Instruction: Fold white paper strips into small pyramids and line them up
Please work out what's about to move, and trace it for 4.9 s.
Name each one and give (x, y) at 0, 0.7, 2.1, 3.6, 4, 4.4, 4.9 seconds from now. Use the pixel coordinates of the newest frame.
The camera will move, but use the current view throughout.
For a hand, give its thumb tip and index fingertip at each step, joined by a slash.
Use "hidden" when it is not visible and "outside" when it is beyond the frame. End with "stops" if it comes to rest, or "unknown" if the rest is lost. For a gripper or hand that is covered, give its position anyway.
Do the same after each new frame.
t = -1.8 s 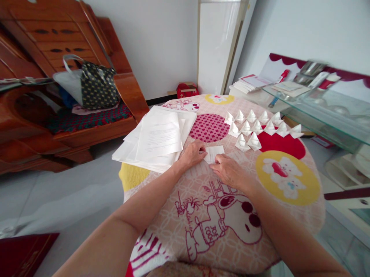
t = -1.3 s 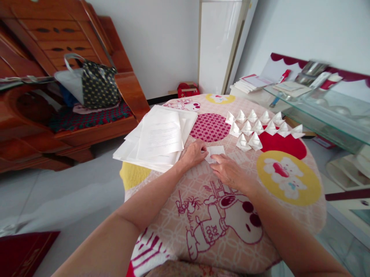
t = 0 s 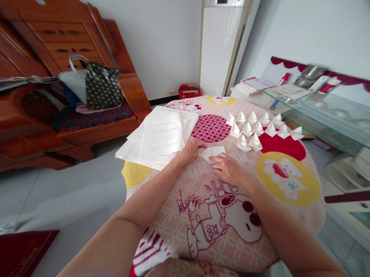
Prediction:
left hand: (196, 152)/(206, 148) (203, 155)/(210, 156) (206, 165)/(212, 167) (206, 171)/(214, 167) stops
right hand: (214, 170)/(217, 177) (210, 166)/(206, 165) (225, 158)/(221, 160) (215, 151)/(213, 155) (214, 151)/(214, 156) (213, 151)/(213, 156) (218, 156)/(217, 156)

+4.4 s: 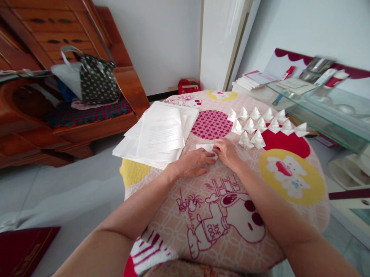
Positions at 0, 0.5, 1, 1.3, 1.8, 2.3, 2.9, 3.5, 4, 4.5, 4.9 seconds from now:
left hand: (208, 170)/(215, 166) (207, 170)/(213, 166) (208, 170)/(213, 167) (207, 170)/(214, 167) (209, 170)/(216, 165) (211, 163)/(214, 163) (206, 154)/(208, 144) (206, 154)/(209, 143) (203, 150)/(208, 142) (205, 150)/(207, 145) (205, 150)/(210, 147)
right hand: (214, 148)/(214, 153) (219, 154)/(218, 153) (220, 153)/(219, 151) (224, 148)/(223, 149) (227, 148)/(224, 147) (219, 148)/(214, 144) (219, 149)/(216, 146) (219, 148)/(215, 144) (220, 149)/(215, 145) (220, 149)/(217, 148) (220, 148)/(218, 153)

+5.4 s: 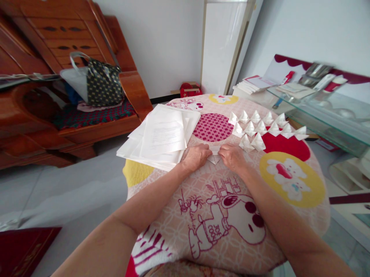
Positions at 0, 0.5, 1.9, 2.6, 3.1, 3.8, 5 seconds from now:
left hand: (207, 154)/(208, 157) (211, 158)/(211, 158) (211, 159)/(209, 160) (206, 158)/(202, 158) (204, 150)/(204, 144) (207, 152)/(205, 155) (205, 166)/(207, 167)
right hand: (221, 153)/(220, 160) (224, 156)/(220, 160) (224, 145)/(220, 147) (219, 153)/(216, 156) (219, 153)/(217, 157) (220, 152)/(217, 140) (224, 166)/(223, 173)

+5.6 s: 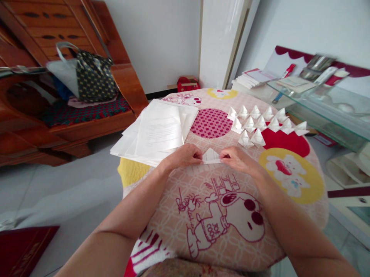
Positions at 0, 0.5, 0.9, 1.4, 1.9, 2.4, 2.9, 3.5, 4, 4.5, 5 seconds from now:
left hand: (200, 162)/(200, 165) (202, 157)/(199, 160) (201, 158)/(198, 160) (201, 159)/(197, 160) (201, 158)/(197, 160) (200, 159)/(197, 160) (203, 159)/(214, 162) (205, 162)/(216, 166) (204, 161)/(216, 166) stops
right hand: (222, 160)/(222, 165) (221, 158)/(223, 162) (221, 158)/(223, 162) (222, 158)/(223, 162) (222, 158)/(222, 162) (221, 158)/(223, 161) (221, 157)/(222, 161) (224, 156)/(225, 158) (220, 160)/(216, 161) (219, 162)/(218, 162) (225, 154)/(224, 156)

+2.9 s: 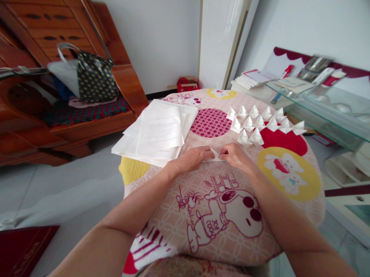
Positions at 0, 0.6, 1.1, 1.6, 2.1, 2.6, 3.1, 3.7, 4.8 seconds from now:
folded white paper: (213, 155) (215, 156) (213, 155) (213, 155) (216, 156) (209, 155) (207, 156) (216, 153) (220, 161)
left hand: (202, 158)/(213, 161) (204, 160)/(216, 165) (203, 160)/(215, 165) (202, 160)/(212, 166) (201, 160)/(213, 166) (197, 159)/(202, 164) (190, 153)/(195, 156) (209, 159)/(205, 160) (211, 164)/(206, 166)
right hand: (221, 156)/(222, 160) (224, 155)/(224, 157) (219, 159)/(216, 160) (219, 160)/(217, 161) (224, 153)/(223, 155) (216, 159)/(214, 160) (215, 159)/(216, 158) (221, 160)/(223, 158) (222, 172)/(223, 174)

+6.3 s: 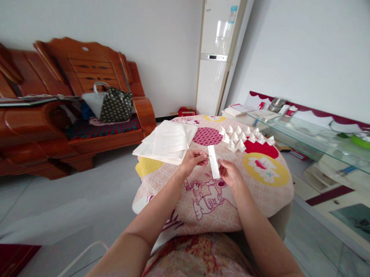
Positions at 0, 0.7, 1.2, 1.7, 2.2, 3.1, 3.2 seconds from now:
folded white paper: (214, 162) (214, 162) (210, 163) (209, 162) (207, 156) (211, 169) (212, 169)
left hand: (209, 156)/(206, 158) (212, 158)/(209, 159) (207, 161)/(207, 159) (206, 160)/(204, 159) (205, 154)/(201, 160) (209, 166)/(210, 168) (211, 168)/(211, 168)
right hand: (218, 159)/(219, 165) (216, 160)/(215, 164) (216, 159)/(215, 166) (214, 159)/(215, 168) (213, 166)/(210, 163) (216, 167)/(215, 168) (217, 166)/(216, 167)

